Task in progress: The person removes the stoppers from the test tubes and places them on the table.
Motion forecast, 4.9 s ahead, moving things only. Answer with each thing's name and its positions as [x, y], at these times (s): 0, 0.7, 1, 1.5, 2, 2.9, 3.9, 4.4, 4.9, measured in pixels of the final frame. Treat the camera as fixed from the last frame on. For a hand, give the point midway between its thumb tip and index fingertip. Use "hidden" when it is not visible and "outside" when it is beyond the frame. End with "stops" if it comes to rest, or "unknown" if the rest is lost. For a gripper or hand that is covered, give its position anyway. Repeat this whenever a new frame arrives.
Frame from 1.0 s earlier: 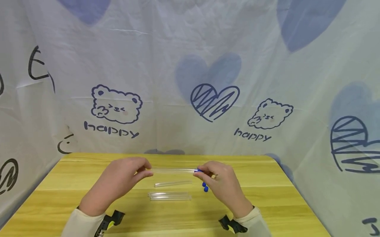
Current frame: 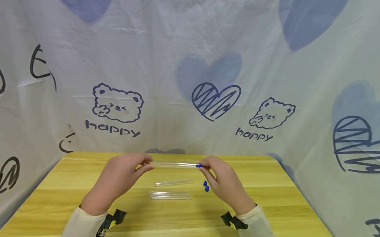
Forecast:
clear test tube: [175, 165] [175, 165] [174, 166] [175, 166] [174, 168] [174, 169] [172, 174] stops
blue stopper: [200, 165] [199, 166] [199, 168] [200, 168] [199, 171] [199, 173] stops
right hand: [197, 165] [197, 166] [197, 168] [198, 168] [198, 170] [195, 171] [194, 176] stops

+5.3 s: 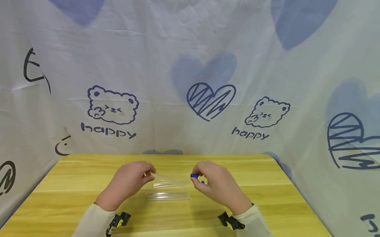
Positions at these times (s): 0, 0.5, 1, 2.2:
clear test tube: [169, 181] [170, 186] [168, 190] [166, 189]
left hand: [156, 173] [157, 176] [152, 183] [144, 166]

